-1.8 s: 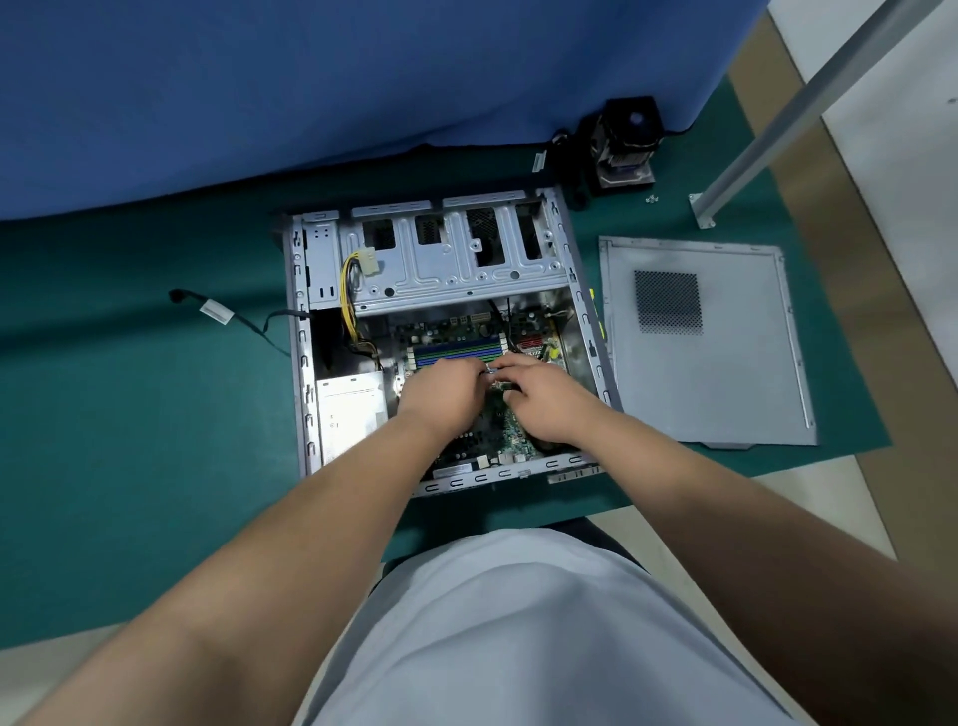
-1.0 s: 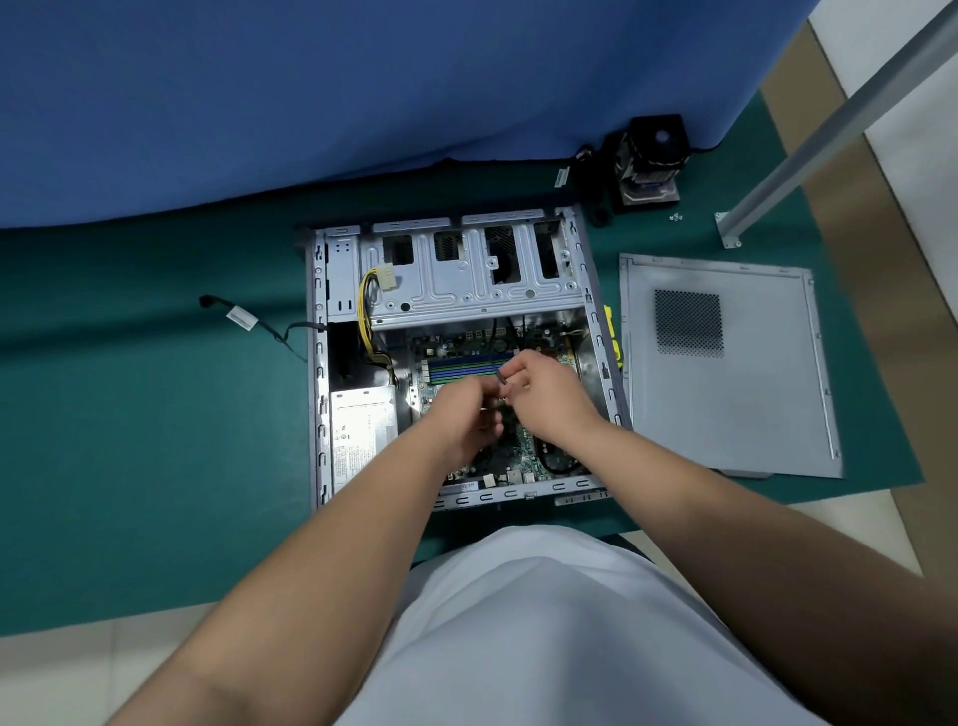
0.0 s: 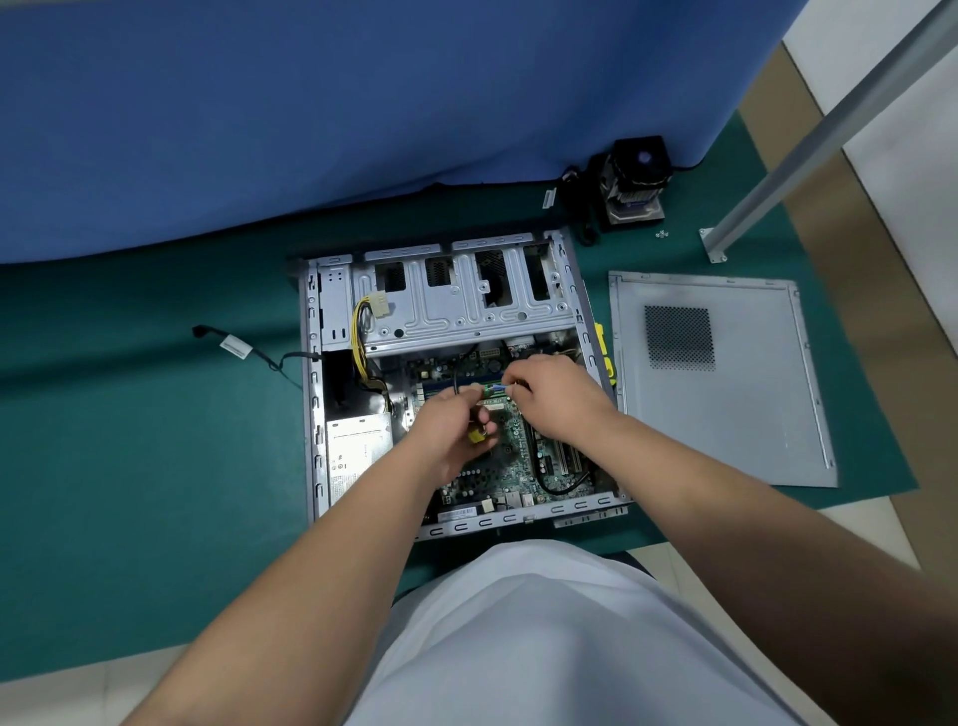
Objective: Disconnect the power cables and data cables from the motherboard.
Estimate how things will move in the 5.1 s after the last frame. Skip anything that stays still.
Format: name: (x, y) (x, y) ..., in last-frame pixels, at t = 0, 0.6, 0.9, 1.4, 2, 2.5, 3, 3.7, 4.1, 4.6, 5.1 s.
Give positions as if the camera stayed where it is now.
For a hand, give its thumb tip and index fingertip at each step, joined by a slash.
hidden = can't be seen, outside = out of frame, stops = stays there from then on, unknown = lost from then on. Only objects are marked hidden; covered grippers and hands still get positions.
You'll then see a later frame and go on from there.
black cable with yellow connector: (467, 416) (454, 376) (473, 407) (539, 404) (539, 404) (539, 404) (539, 404) (526, 408) (534, 352) (499, 292) (505, 292)
thin black cable with green connector: (498, 391) (506, 376) (547, 323) (532, 314) (520, 316) (535, 324) (535, 325) (535, 322) (532, 321) (514, 331) hidden
left hand: (481, 396)/(485, 396) (468, 375)/(470, 373) (462, 379)/(446, 362) (467, 402)/(465, 398) (562, 348)/(564, 349) (550, 334)/(558, 338) (518, 349)/(532, 350) (500, 411)/(508, 401) (505, 367)/(510, 360) (494, 314)/(499, 319) (495, 309)/(499, 305)
right hand: (512, 383)/(505, 385) (518, 373)/(520, 375) (562, 325)/(552, 322) (554, 314)/(539, 319) (523, 312)/(528, 307) (566, 335)/(546, 327) (546, 331)/(550, 327) (547, 308)/(534, 316) (536, 316)/(537, 303) (521, 331)/(517, 321) (496, 318)/(501, 314)

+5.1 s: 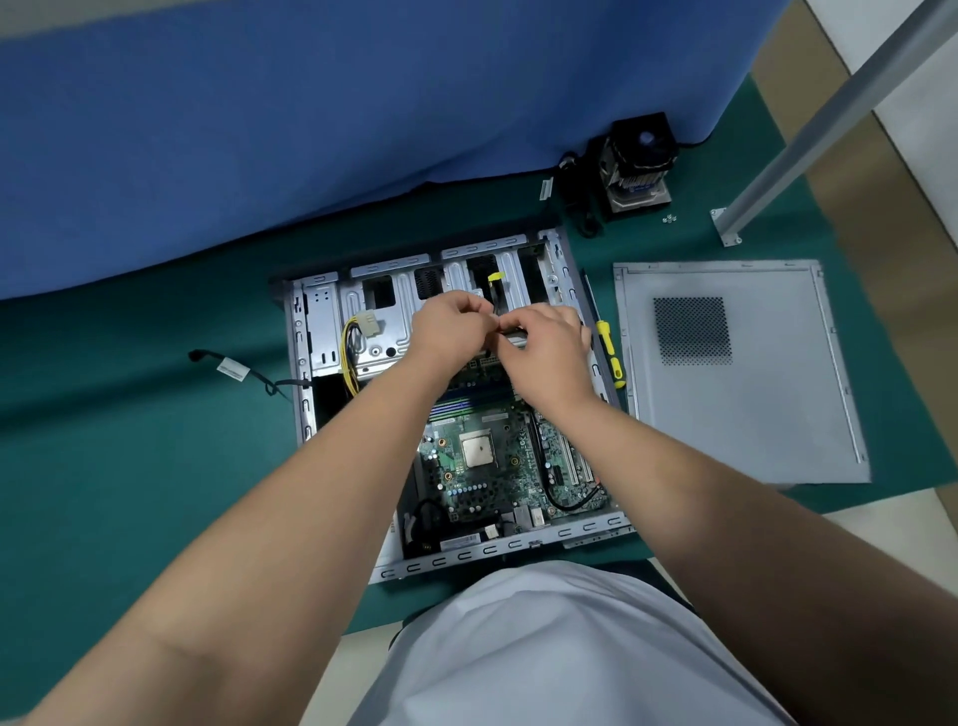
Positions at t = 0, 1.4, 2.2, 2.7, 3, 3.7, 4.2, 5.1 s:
black cable with yellow connector: (497, 304) (492, 308) (488, 314) (488, 322) stops
thin black cable with green connector: hidden hidden (500, 319) (521, 317) (521, 318) (522, 316) (525, 320) (534, 336)
black cable with orange connector: (540, 467) (540, 467) (540, 467) (540, 467) (540, 467) (540, 437) (524, 420) (536, 405)
left hand: (488, 321)/(492, 317) (475, 271)/(472, 280) (468, 308)/(476, 290) (455, 309)/(478, 281) (464, 350)/(476, 320) (569, 494)/(570, 499) (521, 434)/(531, 433) (532, 445)/(536, 421)
right hand: (490, 331)/(496, 326) (492, 323)/(489, 303) (509, 336)/(503, 311) (529, 330)/(526, 303) (531, 333)/(526, 301) (531, 329)/(526, 304) (537, 335)/(526, 306) (569, 398)/(565, 382)

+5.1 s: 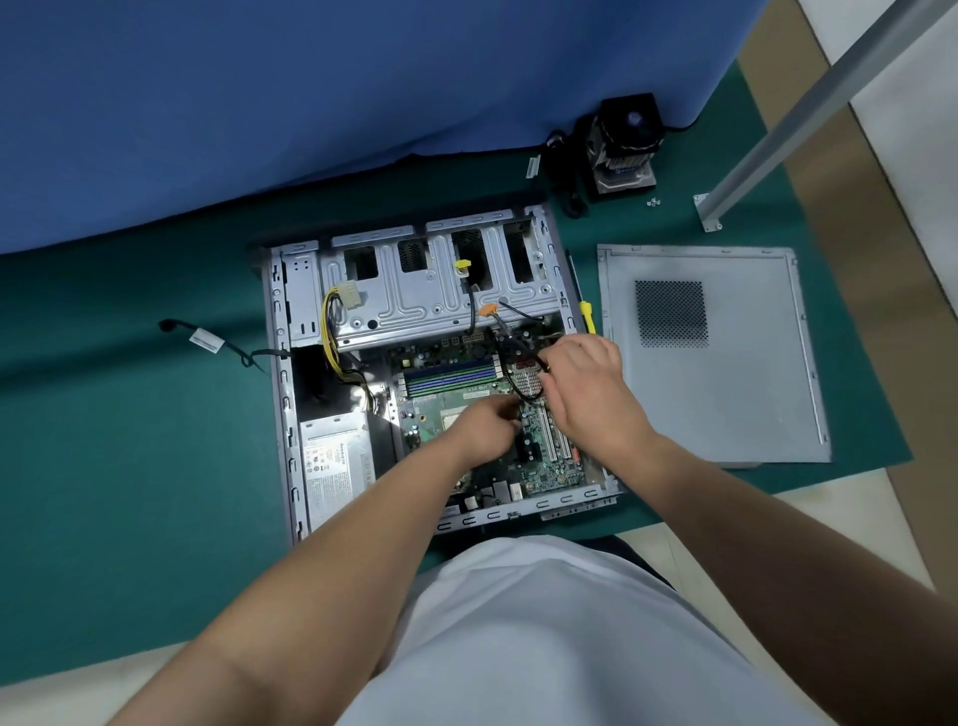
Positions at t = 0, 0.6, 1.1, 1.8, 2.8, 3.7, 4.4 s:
black cable with orange connector: (518, 382) (556, 319) (552, 272) (533, 268) (537, 272) (533, 306) (539, 275)
left hand: (513, 421)/(518, 398) (530, 395)/(519, 359) (528, 359)/(526, 351) (533, 352)/(530, 349) (532, 301)/(523, 312) (526, 294)/(527, 300) (382, 348)/(385, 314)
right hand: (551, 374)/(547, 359) (559, 336)/(551, 322) (561, 276)/(563, 308) (554, 278)/(552, 286) (548, 280)/(541, 279) (521, 328)/(528, 279) (547, 320)/(551, 288)

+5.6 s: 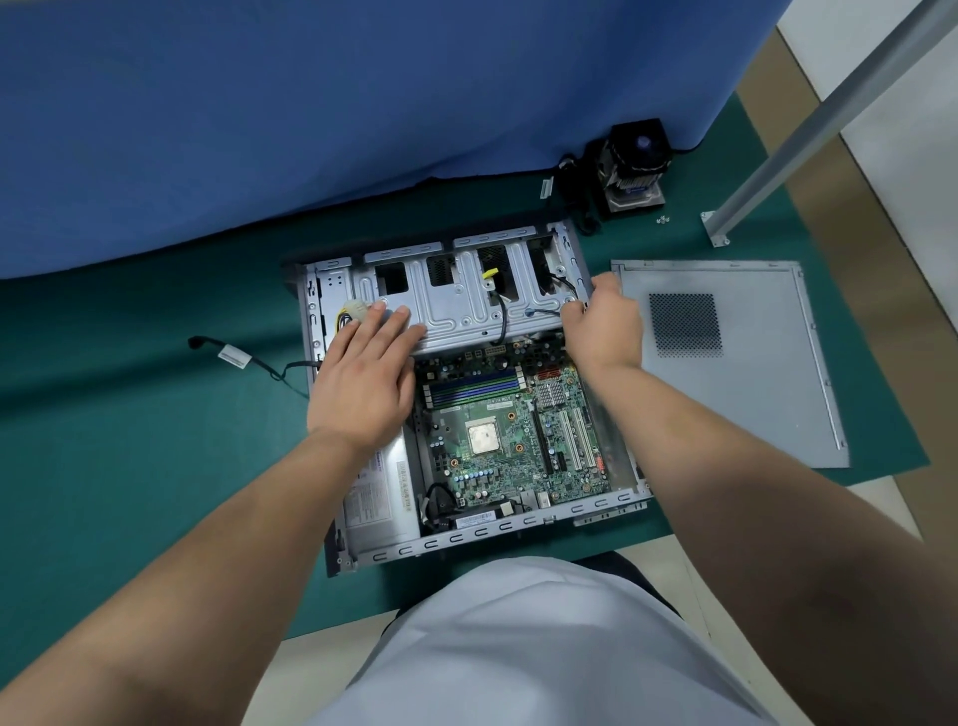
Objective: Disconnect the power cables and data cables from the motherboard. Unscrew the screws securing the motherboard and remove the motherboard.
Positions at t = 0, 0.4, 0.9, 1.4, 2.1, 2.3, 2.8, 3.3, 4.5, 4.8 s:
green and yellow screwdriver: hidden hidden hidden (613, 331) (602, 318) (626, 283) (540, 355) (479, 365) (428, 383) (428, 383)
left hand: (406, 359)/(414, 322) (406, 360)/(414, 322) (406, 360)/(415, 323) (455, 332)/(455, 307) (485, 308)/(472, 274) (487, 307)/(473, 273) (458, 355)/(470, 331) (436, 415)/(438, 405) (359, 395)/(364, 339) (359, 394)/(364, 340)
right hand: (583, 304)/(596, 294) (594, 304)/(593, 305) (583, 295)/(594, 294) (626, 312)/(618, 323) (612, 345)/(599, 328) (635, 300)/(628, 295) (541, 362)/(557, 351) (471, 345)/(505, 307) (424, 393)/(423, 365) (425, 396)/(424, 369)

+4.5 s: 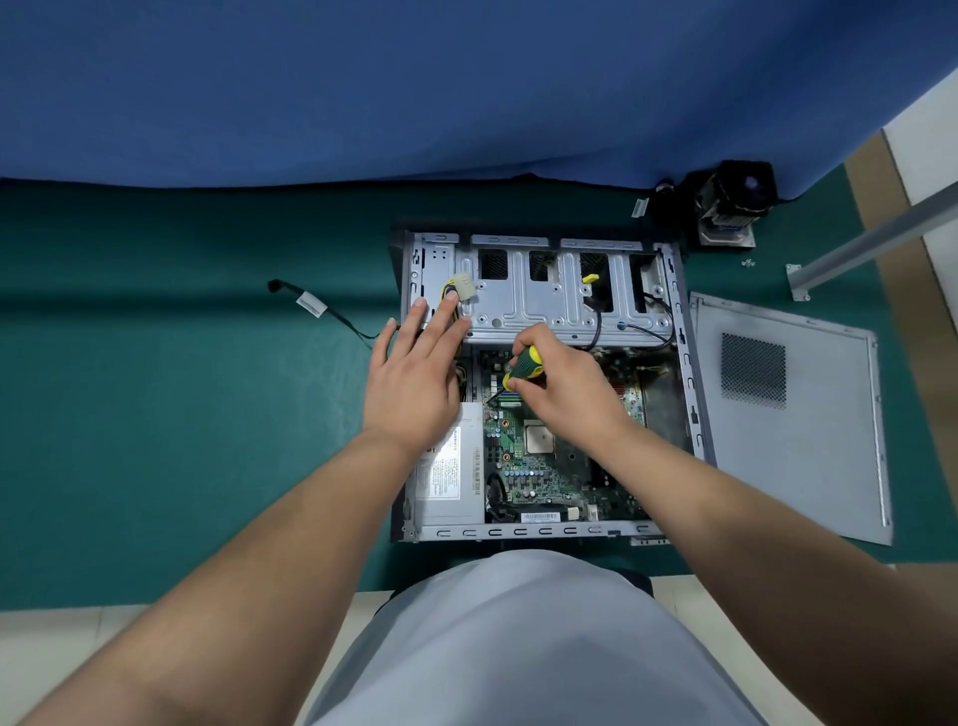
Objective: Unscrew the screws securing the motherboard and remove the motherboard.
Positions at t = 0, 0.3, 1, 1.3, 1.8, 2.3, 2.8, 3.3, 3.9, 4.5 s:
green and yellow screwdriver: (516, 374) (517, 374) (511, 374) (508, 366) (504, 375) (500, 382) (500, 380) (496, 374) (511, 364) (507, 378)
right hand: (509, 383)/(519, 356) (510, 386)/(519, 359) (506, 390)/(502, 368) (483, 372)/(494, 359) (475, 361)/(496, 328) (489, 371)/(496, 333) (485, 352)/(509, 335) (499, 372)/(494, 352) (494, 359)/(518, 342) (506, 382)/(507, 355)

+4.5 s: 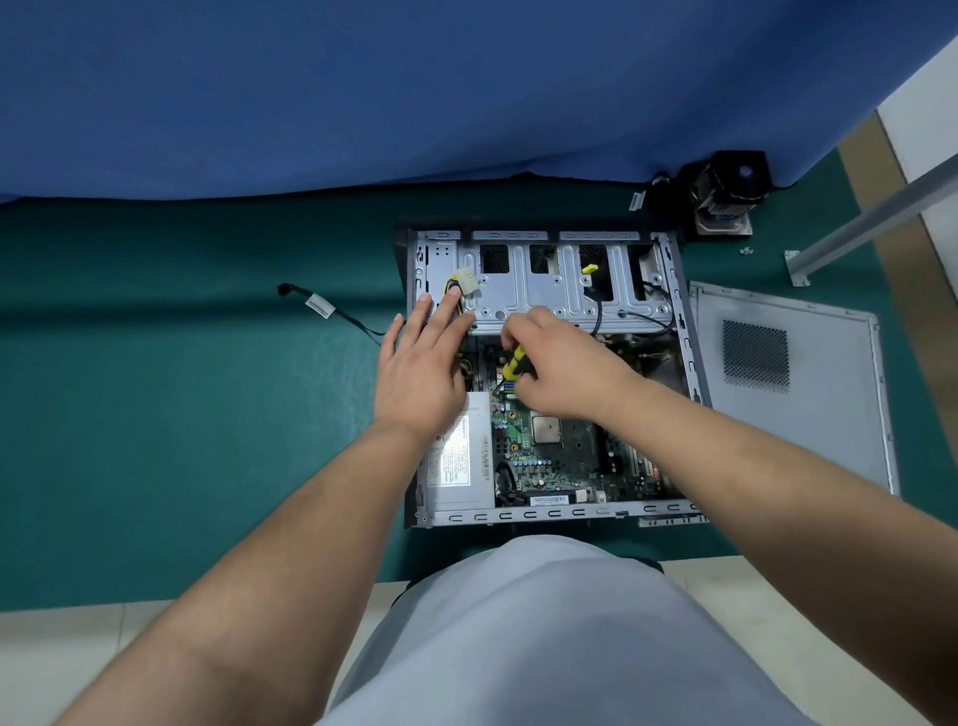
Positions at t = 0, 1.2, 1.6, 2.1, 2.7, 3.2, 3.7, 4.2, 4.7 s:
right hand: (511, 370)/(511, 345) (506, 358)/(495, 334) (519, 370)/(493, 339) (526, 375)/(499, 343) (529, 373)/(502, 341) (508, 372)/(482, 322) (520, 370)/(511, 343) (526, 378)/(516, 363) (538, 368)/(533, 356)

